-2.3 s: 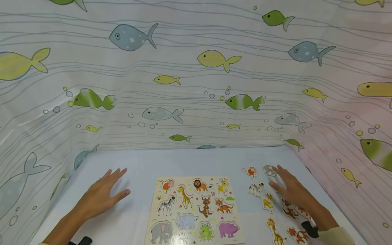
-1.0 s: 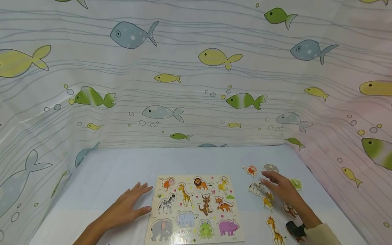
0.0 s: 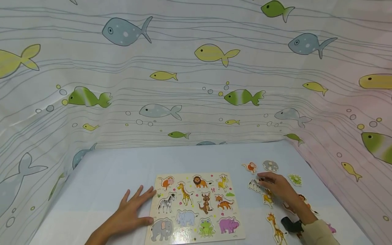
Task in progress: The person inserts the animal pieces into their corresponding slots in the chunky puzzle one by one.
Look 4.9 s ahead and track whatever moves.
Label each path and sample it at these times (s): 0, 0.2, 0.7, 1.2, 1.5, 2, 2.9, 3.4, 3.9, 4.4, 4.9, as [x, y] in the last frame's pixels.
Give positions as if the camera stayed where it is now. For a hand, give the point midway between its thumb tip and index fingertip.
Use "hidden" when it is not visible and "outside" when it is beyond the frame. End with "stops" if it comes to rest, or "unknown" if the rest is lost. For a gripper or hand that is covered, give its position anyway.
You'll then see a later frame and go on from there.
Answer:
zebra puzzle piece: [255, 185] [255, 185] [255, 185] [255, 185] [255, 185] [255, 184] [255, 184] [254, 182] [252, 181] [237, 179] [225, 181]
right hand: [256, 180] [255, 180] [254, 182] [253, 182] [253, 182] [253, 181] [252, 181] [253, 178] [250, 177] [235, 174] [223, 176]

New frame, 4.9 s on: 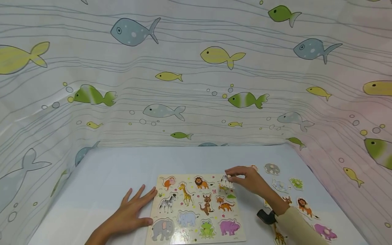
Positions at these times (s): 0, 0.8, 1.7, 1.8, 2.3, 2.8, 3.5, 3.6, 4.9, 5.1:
zebra puzzle piece: [227, 182] [201, 185] [181, 191] [178, 192] [171, 196] [167, 198] [165, 201] [165, 201] [165, 206] [165, 206]
right hand: [224, 177] [198, 181] [178, 187] [176, 187] [169, 193] [165, 194] [162, 198] [162, 198] [161, 203] [161, 203]

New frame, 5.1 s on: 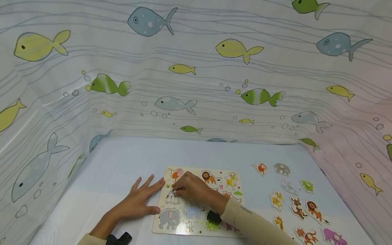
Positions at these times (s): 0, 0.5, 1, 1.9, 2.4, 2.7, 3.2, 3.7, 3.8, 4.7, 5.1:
right hand: [168, 194] [169, 194] [168, 192] [213, 171] [249, 164] [258, 165] [278, 167] [291, 176] [292, 178] [290, 180] [287, 179]

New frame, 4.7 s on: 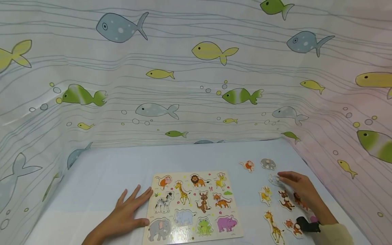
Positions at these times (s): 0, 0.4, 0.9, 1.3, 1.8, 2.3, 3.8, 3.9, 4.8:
light blue elephant puzzle piece: [276, 181] [276, 181] [276, 181] [276, 181] [276, 181] [276, 181] [275, 176] [275, 175] [253, 178]
right hand: [277, 175] [273, 175] [273, 177] [273, 178] [274, 178] [273, 179] [272, 175] [272, 174] [251, 178]

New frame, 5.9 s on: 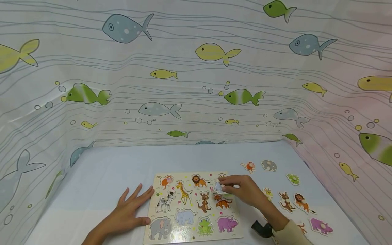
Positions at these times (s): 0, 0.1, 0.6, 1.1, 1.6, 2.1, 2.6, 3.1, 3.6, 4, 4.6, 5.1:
light blue elephant puzzle piece: [220, 188] [217, 189] [203, 195] [193, 201] [186, 210] [183, 214] stops
right hand: [217, 187] [214, 188] [201, 195] [191, 202] [183, 209] [180, 215] [179, 215] stops

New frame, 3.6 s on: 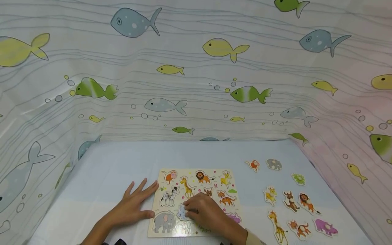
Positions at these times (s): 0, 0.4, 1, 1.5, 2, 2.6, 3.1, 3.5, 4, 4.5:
right hand: [180, 214] [181, 214] [181, 214] [182, 213] [182, 209] [228, 180] [265, 163] [274, 157] stops

